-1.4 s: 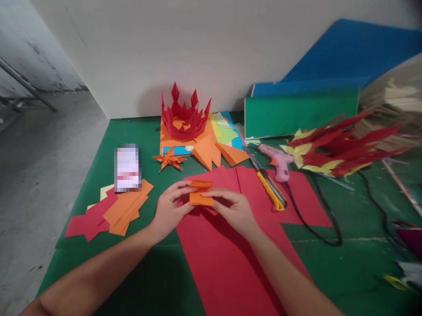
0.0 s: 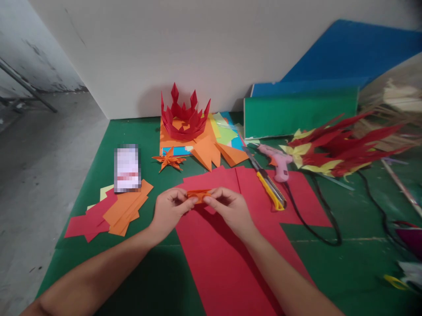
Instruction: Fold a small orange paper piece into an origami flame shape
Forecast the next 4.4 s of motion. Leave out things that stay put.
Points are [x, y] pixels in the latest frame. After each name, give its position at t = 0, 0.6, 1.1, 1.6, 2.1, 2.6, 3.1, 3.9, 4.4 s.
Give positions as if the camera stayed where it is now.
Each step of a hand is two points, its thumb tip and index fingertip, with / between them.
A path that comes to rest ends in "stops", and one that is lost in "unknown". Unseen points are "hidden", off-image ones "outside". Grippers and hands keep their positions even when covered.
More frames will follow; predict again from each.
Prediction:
left hand: [197, 197]/[184, 207] [197, 198]/[186, 200] [200, 200]/[193, 193] [199, 199]/[191, 197] [199, 201]/[191, 198] [197, 197]/[193, 195] [200, 199]/[201, 199] [198, 195]/[200, 208] [198, 201]/[194, 206]
right hand: [205, 197]/[213, 205] [206, 194]/[211, 201] [206, 196]/[211, 193] [205, 195]/[208, 197] [204, 198]/[205, 197] [202, 204]/[195, 203] [206, 198]/[203, 201] [205, 197]/[211, 188] [201, 202]/[208, 206]

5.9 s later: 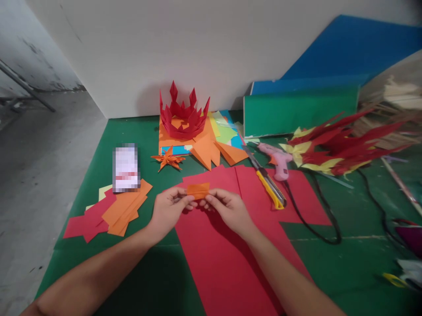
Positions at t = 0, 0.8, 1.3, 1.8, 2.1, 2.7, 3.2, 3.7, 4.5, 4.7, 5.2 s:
small folded orange paper: [198, 190] [201, 198] [201, 202] [200, 201] [198, 201] [196, 201] [199, 197] [198, 205] [199, 200] [198, 201] [198, 203]
left hand: [197, 194]/[187, 197] [199, 198]/[191, 194] [192, 195]/[193, 199] [198, 197]/[188, 193] [199, 200]/[195, 197] [195, 192]/[196, 191] [192, 192]/[192, 190] [194, 200]/[197, 192] [194, 199]/[196, 189] [196, 200]/[196, 189] [197, 199]/[198, 192]
right hand: [206, 195]/[203, 202] [204, 198]/[205, 198] [210, 195]/[205, 197] [212, 197]/[203, 200] [203, 198]/[204, 205] [206, 196]/[205, 202] [207, 194]/[206, 198] [200, 202]/[200, 198] [203, 197]/[205, 196] [203, 197]/[207, 201] [201, 200]/[207, 207]

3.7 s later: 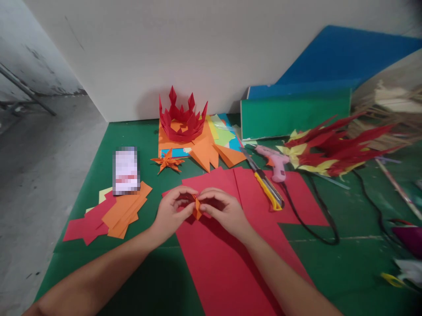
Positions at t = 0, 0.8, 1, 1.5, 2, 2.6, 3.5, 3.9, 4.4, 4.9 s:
small folded orange paper: [197, 207] [198, 201] [197, 203] [197, 205] [194, 208] [194, 204] [193, 208] [189, 200] [191, 200] [199, 200]
left hand: [193, 202]/[196, 194] [193, 201]/[195, 191] [195, 202]/[195, 191] [196, 201]/[197, 194] [195, 199]/[193, 198] [194, 196]/[190, 196] [196, 197]/[191, 198] [185, 188]/[179, 190] [195, 196]/[182, 191] [194, 201]/[193, 190]
right hand: [200, 204]/[199, 200] [203, 199]/[204, 198] [202, 199]/[206, 203] [200, 202]/[207, 209] [198, 203]/[203, 208] [199, 204]/[206, 212] [202, 200]/[206, 205] [201, 198]/[204, 205] [198, 207]/[194, 196] [212, 196]/[206, 186]

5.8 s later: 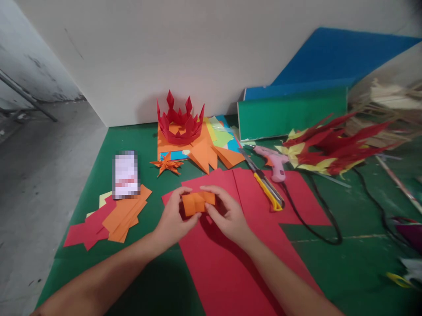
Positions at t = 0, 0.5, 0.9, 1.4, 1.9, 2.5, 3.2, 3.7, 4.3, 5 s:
small folded orange paper: [198, 203] [198, 198] [193, 202] [194, 206] [198, 210] [198, 212] [197, 213] [196, 212] [194, 212] [187, 201]
left hand: [198, 213]/[191, 192] [184, 200]/[188, 189] [188, 197]/[178, 188] [191, 199]/[186, 192] [194, 204]/[193, 197] [193, 206]/[195, 200] [192, 207]/[193, 200] [193, 207]/[192, 201] [193, 209]/[190, 202] [182, 195]/[182, 194]
right hand: [208, 202]/[202, 190] [210, 197]/[203, 189] [208, 204]/[198, 196] [207, 204]/[199, 202] [204, 201]/[204, 201] [205, 204]/[205, 205] [205, 205]/[204, 206] [205, 207]/[201, 205] [206, 208]/[207, 191] [197, 208]/[194, 196]

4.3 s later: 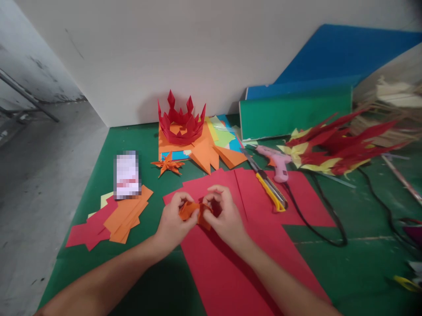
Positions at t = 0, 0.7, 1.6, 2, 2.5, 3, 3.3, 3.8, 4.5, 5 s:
small folded orange paper: [195, 213] [189, 202] [192, 200] [192, 199] [195, 199] [191, 197] stops
left hand: [194, 210]/[191, 203] [183, 195]/[184, 194] [191, 201]/[196, 197] [189, 198]/[194, 198] [189, 200]/[197, 200] [187, 197]/[193, 193] [188, 197]/[192, 192] [189, 198]/[192, 193] stops
right hand: [208, 208]/[209, 191] [199, 209]/[195, 197] [211, 200]/[199, 197] [207, 201]/[199, 192] [209, 198]/[206, 198] [209, 200]/[206, 203] [208, 205]/[201, 207] [204, 210]/[197, 210] [203, 212]/[196, 213] [202, 213]/[196, 215]

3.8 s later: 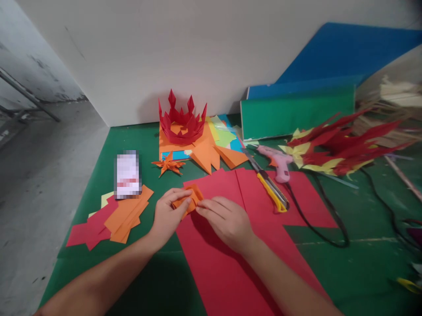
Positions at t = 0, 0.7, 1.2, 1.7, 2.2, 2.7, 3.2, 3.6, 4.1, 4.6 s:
small folded orange paper: [190, 198] [190, 199] [190, 199] [189, 200] [191, 200] [191, 202] [192, 203] [195, 208] stops
left hand: [190, 198]/[193, 193] [189, 198]/[192, 193] [190, 200]/[193, 193] [191, 200]/[193, 194] [191, 200]/[193, 195] [192, 204]/[195, 197] [191, 200]/[193, 196] [194, 205]/[196, 204] [197, 210]/[194, 203] [197, 206]/[193, 195]
right hand: [205, 210]/[198, 210] [204, 212]/[197, 213] [203, 213]/[197, 215] [203, 214]/[196, 214] [202, 214]/[194, 213] [202, 212]/[199, 216] [204, 215]/[201, 209] [204, 203]/[205, 210] [202, 203]/[212, 216] [204, 201]/[216, 216]

